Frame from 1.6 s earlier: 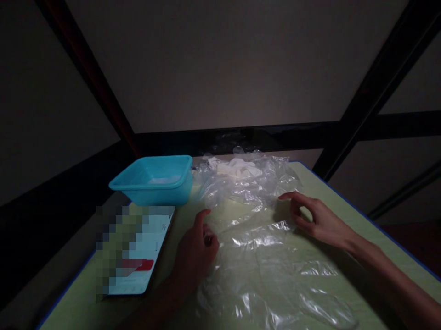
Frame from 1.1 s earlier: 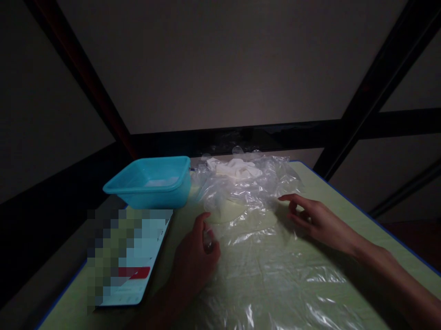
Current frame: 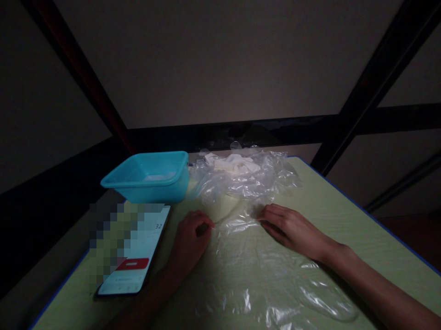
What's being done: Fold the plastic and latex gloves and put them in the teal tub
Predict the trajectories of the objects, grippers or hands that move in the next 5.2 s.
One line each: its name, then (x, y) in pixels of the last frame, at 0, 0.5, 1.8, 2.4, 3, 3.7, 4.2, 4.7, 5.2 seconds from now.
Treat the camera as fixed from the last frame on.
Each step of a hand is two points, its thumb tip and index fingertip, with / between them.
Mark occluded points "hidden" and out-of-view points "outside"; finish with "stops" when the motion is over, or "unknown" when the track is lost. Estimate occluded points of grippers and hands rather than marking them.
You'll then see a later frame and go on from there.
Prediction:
clear plastic glove: (256, 272) (256, 269) (256, 274) (256, 278) (255, 276) (254, 273) (252, 271) (252, 270) (245, 269)
left hand: (205, 229)/(213, 230) (206, 231)/(213, 234) (199, 236)/(207, 241) (216, 243)/(228, 230) (212, 240)/(221, 236) (207, 234)/(212, 232) (202, 231)/(206, 230) (199, 236)/(213, 225) (190, 230)/(199, 225)
right hand: (263, 223)/(258, 226) (268, 218)/(257, 201) (259, 267)/(239, 224) (259, 282)/(237, 228) (270, 267)/(247, 231) (272, 250)/(256, 232) (270, 247)/(255, 230) (269, 246)/(254, 229) (265, 241)/(248, 226)

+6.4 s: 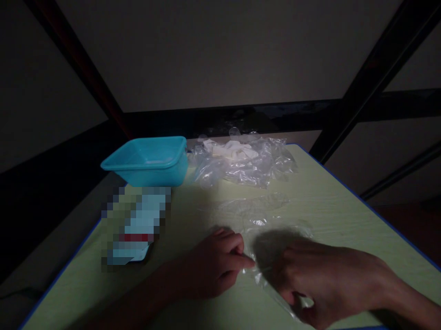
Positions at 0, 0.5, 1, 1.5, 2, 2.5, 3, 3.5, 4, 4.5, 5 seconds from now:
left hand: (238, 262)/(254, 268) (237, 268)/(251, 268) (245, 280)/(249, 273) (245, 263)/(246, 272) (241, 279)/(249, 281) (243, 287)/(255, 281) (239, 282)/(244, 293) (246, 286)/(262, 271) outside/(272, 287) outside/(273, 274) outside/(272, 273)
right hand: (306, 316)/(301, 318) (303, 293)/(295, 305) (285, 251)/(280, 256) (274, 256)/(261, 234) (261, 239)/(250, 223) (260, 241)/(247, 225) (261, 239)/(248, 223) (260, 226)/(249, 215) (259, 224)/(251, 217) (263, 217)/(261, 220) (265, 229)/(267, 228)

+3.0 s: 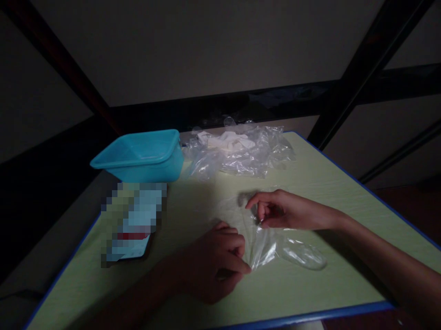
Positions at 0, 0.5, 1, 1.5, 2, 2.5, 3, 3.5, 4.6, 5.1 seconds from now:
clear plastic glove: (252, 231) (253, 231) (253, 230) (253, 226) (253, 227) (253, 230) (251, 231) (253, 239) (254, 251) (260, 261)
left hand: (239, 271)/(245, 281) (246, 274)/(262, 259) (259, 323)/(272, 273) (257, 319)/(273, 261) (258, 318)/(272, 260) (241, 258)/(252, 224) (205, 210)/(211, 191) (210, 208)/(214, 197) (207, 205)/(216, 206) (217, 217)/(226, 219)
right hand: (260, 228)/(246, 213) (258, 216)/(247, 206) (257, 213)/(249, 208) (261, 207)/(259, 209) (264, 218)/(265, 217) (264, 203)/(268, 211) (266, 194)/(268, 201) (266, 194)/(265, 200) (263, 196)/(255, 200) (266, 195)/(258, 198)

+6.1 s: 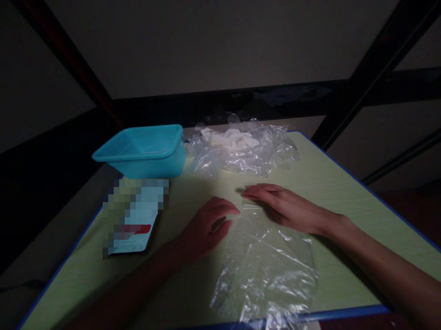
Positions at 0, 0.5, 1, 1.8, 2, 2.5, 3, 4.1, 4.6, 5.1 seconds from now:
clear plastic glove: (270, 257) (263, 253) (259, 255) (258, 255) (255, 251) (256, 252) (252, 253) (254, 250) (256, 246) (255, 242)
left hand: (231, 221)/(241, 218) (230, 226)/(244, 220) (228, 227)/(242, 219) (223, 214)/(231, 202) (221, 211)/(227, 199) (224, 217)/(233, 205) outside/(258, 264) (232, 270)/(245, 253) (230, 267)/(242, 255) (226, 265)/(243, 255)
right hand: (271, 205)/(242, 196) (289, 191)/(260, 174) (278, 197)/(249, 187) (283, 191)/(260, 186) (285, 193)/(258, 183) (266, 203)/(249, 189) outside/(245, 261) (290, 297)/(263, 261) (297, 261)/(273, 246) (294, 256)/(273, 248)

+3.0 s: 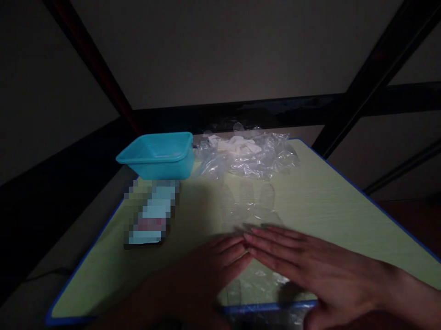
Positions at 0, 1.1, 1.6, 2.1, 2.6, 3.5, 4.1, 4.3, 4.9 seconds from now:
clear plastic glove: (255, 246) (256, 244) (258, 240) (257, 237) (257, 237) (257, 238) (256, 235) (256, 231) (254, 217)
left hand: outside/(259, 255) (237, 260)/(249, 247) (235, 257)/(246, 248) (232, 256)/(247, 248) (228, 251)/(237, 244) (226, 247)/(231, 252) (225, 243)/(231, 248) (228, 237)/(229, 247) (227, 216)/(227, 224)
right hand: (298, 328)/(248, 251) (288, 285)/(264, 254) (294, 254)/(274, 242) (292, 250)/(273, 244) (292, 248)/(274, 245) (292, 247)/(278, 246) (289, 245)/(274, 245) (285, 236)/(274, 242) (272, 215)/(279, 222)

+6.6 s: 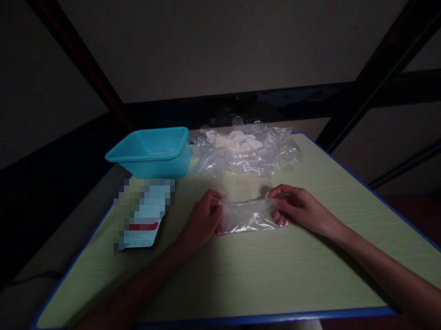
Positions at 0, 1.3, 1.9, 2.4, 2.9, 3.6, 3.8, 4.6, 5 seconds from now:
left hand: (222, 207)/(222, 202) (219, 210)/(208, 191) (220, 227)/(213, 197) (220, 224)/(214, 196) (239, 247)/(242, 210) (244, 256)/(246, 214) (243, 257)/(246, 215) (243, 255)/(243, 211) (230, 222)/(231, 200)
right hand: (268, 202)/(270, 201) (277, 210)/(279, 193) (281, 220)/(277, 192) (280, 222)/(274, 194) (260, 252)/(245, 208) (262, 259)/(245, 210) (262, 259)/(245, 211) unknown

